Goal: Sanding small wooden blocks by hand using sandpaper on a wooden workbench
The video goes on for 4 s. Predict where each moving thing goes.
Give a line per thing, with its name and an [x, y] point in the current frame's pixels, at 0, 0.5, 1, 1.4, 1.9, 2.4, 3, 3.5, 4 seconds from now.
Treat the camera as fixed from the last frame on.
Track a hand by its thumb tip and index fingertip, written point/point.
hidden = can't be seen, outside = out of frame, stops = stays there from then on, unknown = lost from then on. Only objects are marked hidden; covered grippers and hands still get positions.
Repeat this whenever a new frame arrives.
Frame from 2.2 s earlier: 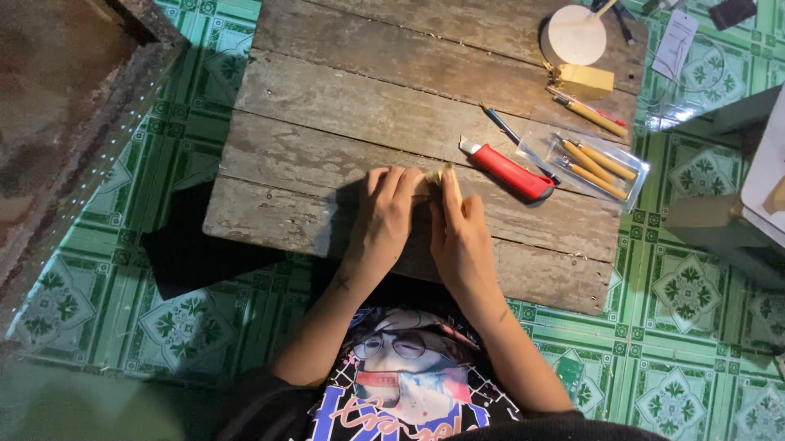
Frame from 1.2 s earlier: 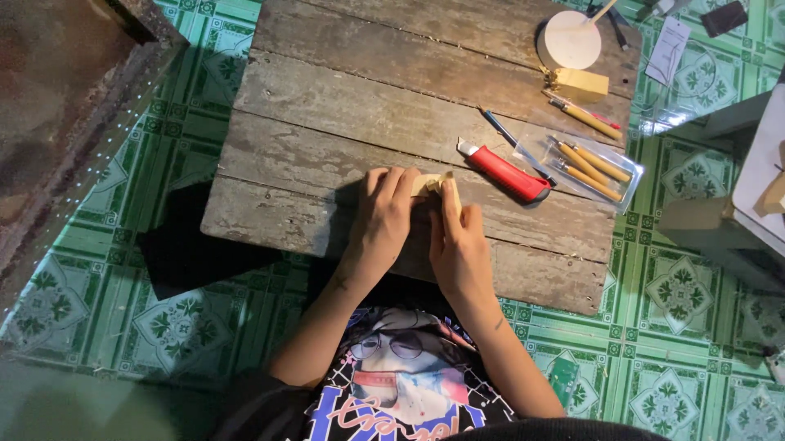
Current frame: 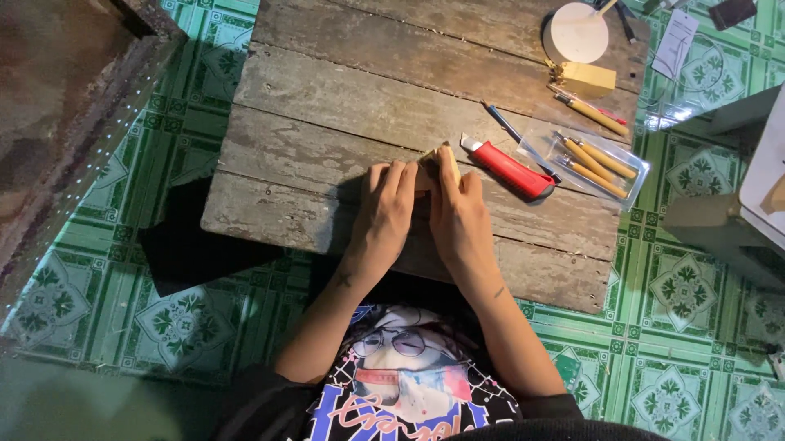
small pale wooden block: [417, 178] [418, 179] [419, 180] [420, 180] [421, 180] [421, 179] [428, 177] [430, 181] [455, 229]
sandpaper-wrapped wooden block: [444, 173] [468, 214] [446, 182] [446, 191] [445, 176] [483, 201] [488, 201] stops
left hand: [411, 184]/[417, 175] [421, 193]/[418, 172] [417, 186]/[420, 170] [411, 186]/[419, 175] [409, 184]/[419, 174] [421, 195]/[422, 162] [425, 190]/[442, 176] [437, 193]/[434, 153] [458, 249]/[454, 211]
right hand: [435, 187]/[439, 150] [463, 232]/[466, 202] [436, 199]/[441, 166] [438, 210]/[442, 175] [440, 196]/[443, 156] [480, 221]/[489, 188] [489, 221]/[499, 190] stops

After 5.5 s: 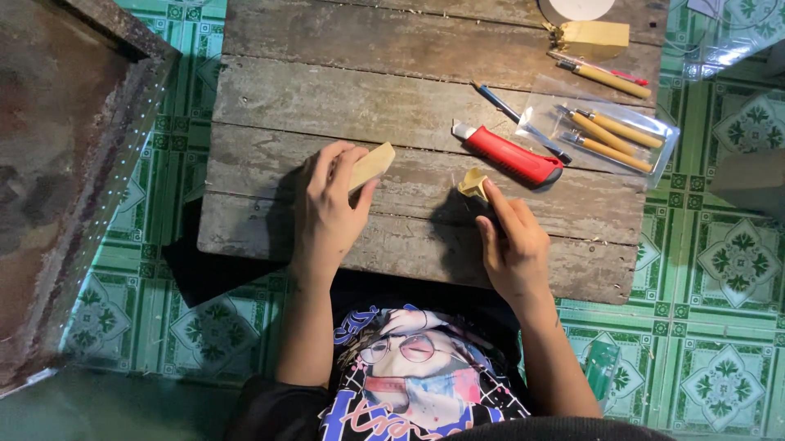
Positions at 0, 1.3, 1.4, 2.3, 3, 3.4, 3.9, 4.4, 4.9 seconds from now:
small pale wooden block: [365, 169] [384, 237] [385, 239] [416, 229] [399, 192] [388, 192] stops
sandpaper-wrapped wooden block: [477, 197] [475, 199] [475, 198] [476, 199] [477, 200] [475, 200] [459, 197] [418, 185] [412, 183]
left hand: [375, 181]/[363, 155] [413, 233]/[364, 230] [414, 235]/[365, 232] [419, 249]/[403, 203] [403, 190]/[403, 175] [398, 196]/[387, 170] [406, 203]/[390, 167] [390, 204]/[389, 176] [397, 203]/[388, 179]
right hand: [482, 216]/[487, 183] [482, 218]/[483, 184] [482, 218]/[483, 184] [482, 220]/[485, 187] [482, 218]/[485, 185] [480, 219]/[483, 186] [463, 215]/[466, 180] [419, 201]/[415, 162] [417, 198]/[409, 159]

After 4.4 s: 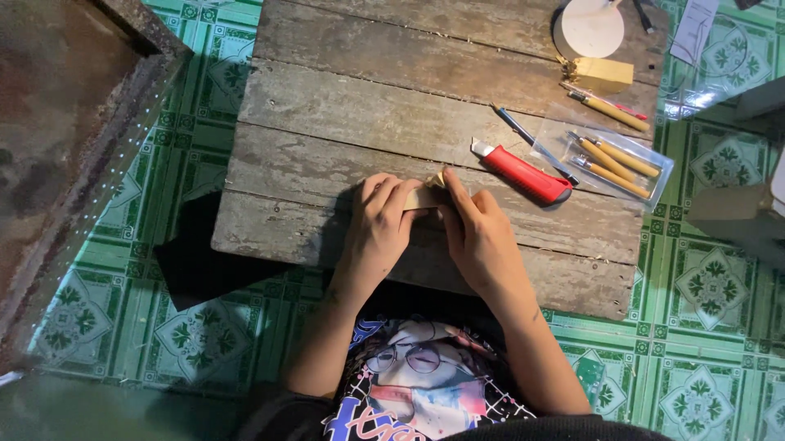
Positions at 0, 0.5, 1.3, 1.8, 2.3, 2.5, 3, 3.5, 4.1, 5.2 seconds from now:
sandpaper-wrapped wooden block: [445, 195] [440, 192] [444, 193] [444, 191] [435, 186] [441, 192] [447, 197] [447, 195] [448, 199] [508, 229]
left hand: [414, 212]/[417, 184] [423, 211]/[416, 187] [422, 213]/[418, 189] [424, 214]/[419, 194] [421, 210]/[421, 195] [427, 218]/[420, 196] [426, 222]/[423, 198] [426, 218]/[422, 200] [422, 222]/[423, 197] [431, 218]/[433, 190]
right hand: [444, 210]/[445, 173] [443, 208]/[439, 170] [445, 205]/[442, 169] [446, 203]/[441, 171] [441, 196]/[434, 166] [449, 203]/[441, 171] [448, 206]/[439, 178] [449, 204]/[442, 180] [454, 209]/[444, 181] [514, 244]/[513, 206]

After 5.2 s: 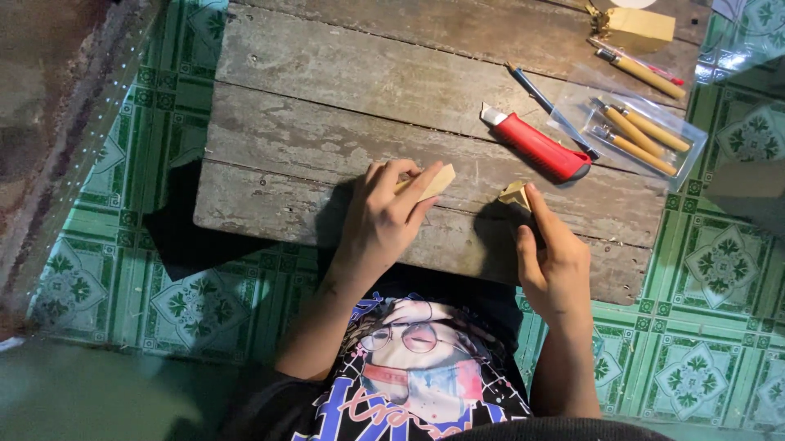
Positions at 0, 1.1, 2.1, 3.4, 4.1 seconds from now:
small pale wooden block: [424, 185] [436, 186] [446, 180] hidden [428, 189]
sandpaper-wrapped wooden block: [520, 211] [459, 168] [462, 184] [464, 182] [517, 203]
left hand: [435, 197]/[438, 165] [445, 196]/[436, 150] [450, 198]/[442, 153] [446, 204]/[449, 153] [431, 203]/[419, 147]
right hand: [525, 227]/[527, 185] [455, 184]/[476, 139] [461, 208]/[482, 161] [463, 206]/[478, 156] [528, 221]/[529, 178]

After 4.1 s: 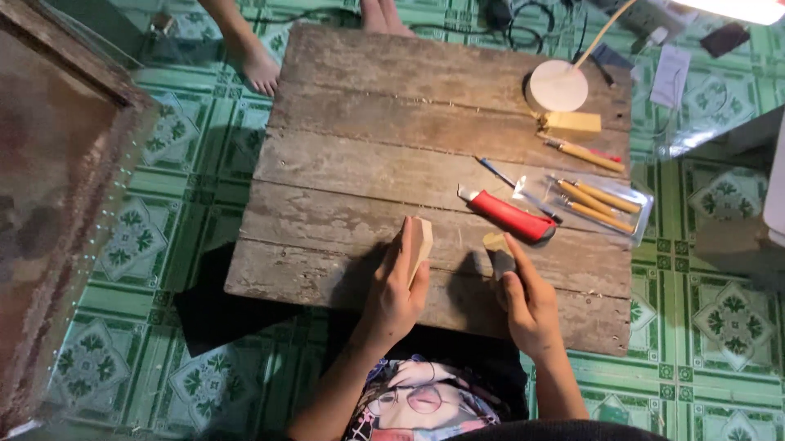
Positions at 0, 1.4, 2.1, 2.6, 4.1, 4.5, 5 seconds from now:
small pale wooden block: [420, 249] [430, 282] [428, 246] [419, 238] stops
sandpaper-wrapped wooden block: [500, 261] [503, 260] [502, 267] [492, 276] [480, 259] [485, 262] [485, 265]
left hand: [424, 261]/[411, 218] [423, 298]/[432, 246] [433, 253]/[425, 221] [455, 263]/[457, 236] [479, 276]/[462, 249] [472, 277]/[461, 250] [483, 282]/[468, 250]
right hand: [513, 276]/[507, 240] [510, 274]/[513, 237] [516, 271]/[503, 239] [514, 267]/[478, 269] [498, 270]/[479, 238] [503, 274]/[487, 250] [503, 276]/[491, 266]

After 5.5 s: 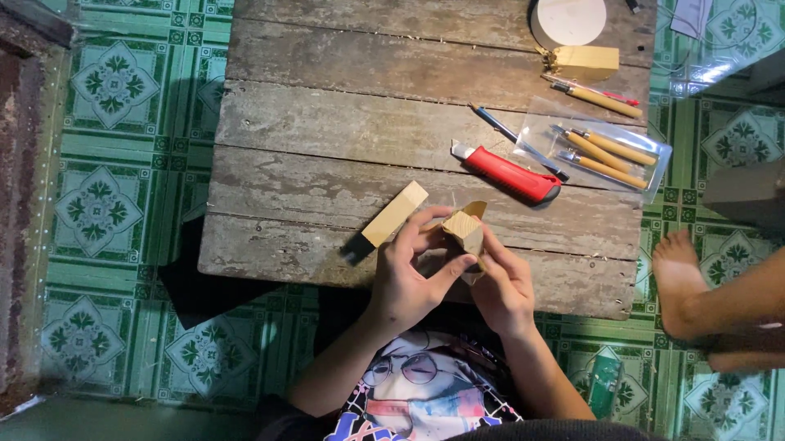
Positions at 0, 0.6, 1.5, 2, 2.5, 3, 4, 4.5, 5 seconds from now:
small pale wooden block: [395, 213] [395, 213] [395, 213] [406, 210] [405, 201] stops
sandpaper-wrapped wooden block: [465, 235] [467, 234] [485, 247] [487, 221] [456, 203] [439, 192] [430, 197] [425, 205] [429, 205]
left hand: [477, 256]/[453, 212] [477, 258]/[463, 211] [471, 279]/[451, 213] [418, 219]/[412, 184] [415, 208]/[400, 176] [417, 216]/[397, 176] [402, 210]/[395, 177] [396, 212]/[393, 179] [404, 214]/[395, 180]
right hand: [483, 261]/[480, 227] [469, 269]/[481, 231] [479, 277]/[491, 234] [481, 242]/[497, 204] [450, 226]/[457, 184] [434, 207]/[432, 171] [426, 211]/[426, 176] [422, 221]/[423, 184] [425, 223]/[426, 187]

